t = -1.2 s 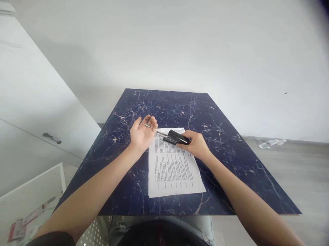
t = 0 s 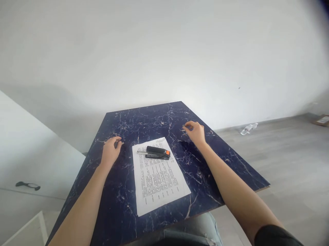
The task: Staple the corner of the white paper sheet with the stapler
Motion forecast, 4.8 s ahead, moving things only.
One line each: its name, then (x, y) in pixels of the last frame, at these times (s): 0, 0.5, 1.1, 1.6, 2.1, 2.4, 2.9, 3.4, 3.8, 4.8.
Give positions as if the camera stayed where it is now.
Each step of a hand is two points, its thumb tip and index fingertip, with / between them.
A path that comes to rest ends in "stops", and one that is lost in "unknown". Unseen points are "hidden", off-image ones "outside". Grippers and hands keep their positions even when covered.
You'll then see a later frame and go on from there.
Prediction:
silver staple strip: (123, 145) (125, 145) (130, 146) (135, 147) (137, 150) hidden hidden hidden hidden hidden
left hand: (123, 141)/(123, 139) (120, 145)/(124, 144) (126, 147)/(129, 147) (140, 147)/(139, 143) (140, 150)/(140, 148) (142, 152)/(142, 150) (143, 153)/(143, 152) (143, 154)/(143, 152) (143, 153)/(143, 152) (136, 152)/(138, 150)
right hand: (184, 127)/(184, 127) (192, 130)/(189, 128) (181, 131)/(177, 131) (171, 138)/(167, 139) (170, 140)/(166, 141) (170, 140)/(166, 142) (170, 141)/(166, 143) (170, 141)/(166, 143) (170, 141)/(166, 143) (164, 150)/(161, 146)

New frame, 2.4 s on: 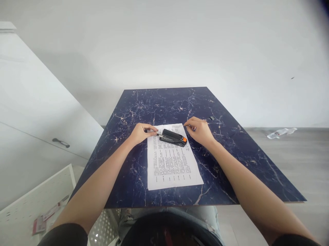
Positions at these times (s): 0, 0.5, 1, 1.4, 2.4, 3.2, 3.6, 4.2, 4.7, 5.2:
black stapler with orange button: (173, 138) (173, 138) (173, 138) (173, 138) (173, 138) (174, 137) (172, 137) (221, 138) (229, 138) (229, 139)
white printed paper sheets: (172, 156) (172, 156) (172, 156) (172, 156) (172, 156) (172, 156) (174, 157) (218, 155) (228, 157) (231, 158)
left hand: (157, 133)/(157, 132) (158, 134)/(158, 133) (159, 135)/(158, 134) (159, 134)/(158, 134) (152, 132)/(153, 131) (162, 136)/(166, 131) (157, 128)/(158, 127) (154, 127)/(154, 129) (154, 127)/(154, 130) (157, 132)/(157, 134)
right hand: (189, 127)/(184, 127) (189, 127)/(184, 128) (189, 127)/(184, 128) (189, 128)/(184, 129) (181, 135)/(178, 130) (179, 144)/(174, 134) (178, 144)/(174, 137) (222, 146)/(227, 144) (231, 146)/(235, 144) (173, 128)/(175, 133)

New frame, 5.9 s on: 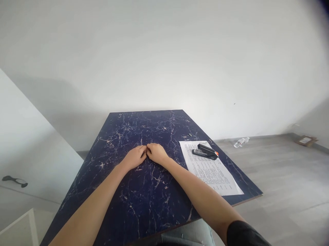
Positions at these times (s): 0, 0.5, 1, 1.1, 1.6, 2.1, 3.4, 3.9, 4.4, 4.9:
black stapler with orange button: (205, 152) (205, 152) (205, 152) (205, 152) (205, 152) (205, 152) (127, 162) stops
white printed paper sheets: (209, 167) (209, 167) (209, 167) (209, 167) (209, 167) (209, 167) (125, 186) stops
silver staple strip: hidden hidden hidden hidden hidden hidden hidden hidden (171, 137) (146, 139)
left hand: (145, 153)/(146, 155) (144, 153)/(144, 155) (144, 154)/(143, 156) (144, 153)/(144, 155) (144, 153)/(143, 156) (146, 154)/(145, 157) (78, 143)/(76, 146) (81, 143)/(79, 145) (82, 143)/(79, 147) (84, 140)/(82, 147)
right hand: (148, 150)/(148, 152) (148, 150)/(148, 152) (148, 151)/(148, 154) (148, 152)/(148, 154) (147, 156)/(145, 156) (186, 167)/(184, 165) (135, 170)/(129, 158) (183, 136)/(182, 134) (172, 137)/(170, 134) (120, 142)/(117, 140)

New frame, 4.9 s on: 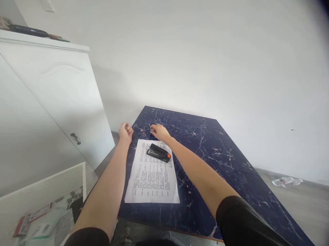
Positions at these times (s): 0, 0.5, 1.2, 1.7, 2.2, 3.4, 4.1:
black stapler with orange button: (159, 153) (159, 153) (159, 153) (159, 153) (159, 152) (196, 152) (205, 158)
white printed paper sheets: (153, 171) (153, 171) (153, 171) (153, 171) (153, 171) (177, 182) (181, 178)
silver staple strip: (175, 137) (151, 132) stops
left hand: (128, 122)/(126, 127) (128, 122)/(128, 126) (138, 125)/(137, 127) (141, 126)/(138, 128) unknown
right hand: (153, 132)/(150, 130) (167, 138)/(169, 140) (202, 151)/(204, 154) (201, 152)/(203, 154) (165, 155)/(166, 148) (201, 156)/(198, 148) (207, 160)/(200, 153)

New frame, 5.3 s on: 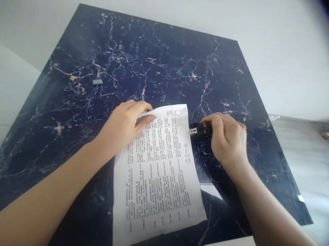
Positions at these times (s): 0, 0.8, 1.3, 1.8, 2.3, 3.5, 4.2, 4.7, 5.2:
black stapler with orange button: (204, 129) (203, 129) (202, 130) (201, 130) (200, 129) (204, 127) (206, 125) (196, 108) (173, 113)
white printed paper sheets: (157, 169) (155, 170) (156, 171) (156, 172) (154, 173) (155, 176) (154, 180) (175, 175) (167, 168)
left hand: (154, 117)/(151, 113) (155, 118)/(152, 114) (153, 118)/(152, 113) (154, 118)/(153, 114) (155, 118)/(153, 114) (153, 120)/(156, 113) (142, 105)/(143, 107) (152, 138)/(161, 126) (155, 133)/(155, 115)
right hand: (218, 117)/(202, 128) (214, 118)/(200, 127) (212, 118)/(200, 128) (208, 120)/(198, 127) (203, 122)/(200, 131) (222, 115)/(219, 131) (216, 141)/(222, 133) (210, 128)/(213, 125) (181, 126)/(184, 121)

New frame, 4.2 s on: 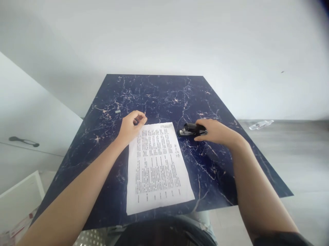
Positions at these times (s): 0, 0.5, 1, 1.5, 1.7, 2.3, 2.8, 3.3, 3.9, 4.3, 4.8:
black stapler with orange button: (192, 130) (182, 120) (168, 126) (167, 127) (167, 127) (166, 126) (169, 123) (161, 128) (166, 128) (165, 130) (168, 132)
white printed paper sheets: (157, 165) (170, 162) (165, 158) stops
silver staple strip: hidden hidden hidden hidden hidden hidden hidden hidden hidden (161, 135) (180, 124)
left hand: (145, 119)/(146, 120) (153, 138)/(158, 131) (155, 136)/(154, 125) (152, 134)/(152, 125) (151, 134)/(152, 123) (149, 132)/(150, 124) (135, 110)/(145, 111) (139, 116)/(144, 117) (153, 124)/(152, 120) (167, 142)/(158, 133) (158, 136)/(157, 130)
right hand: (194, 136)/(198, 131) (184, 127)/(187, 125) (170, 130)/(172, 126) (182, 130)/(181, 123) (180, 131)/(180, 128) (177, 132)/(176, 117) (179, 128)/(173, 122) (175, 135)/(166, 132) (167, 134)/(170, 126) (168, 149)/(162, 138) (183, 126)/(182, 124)

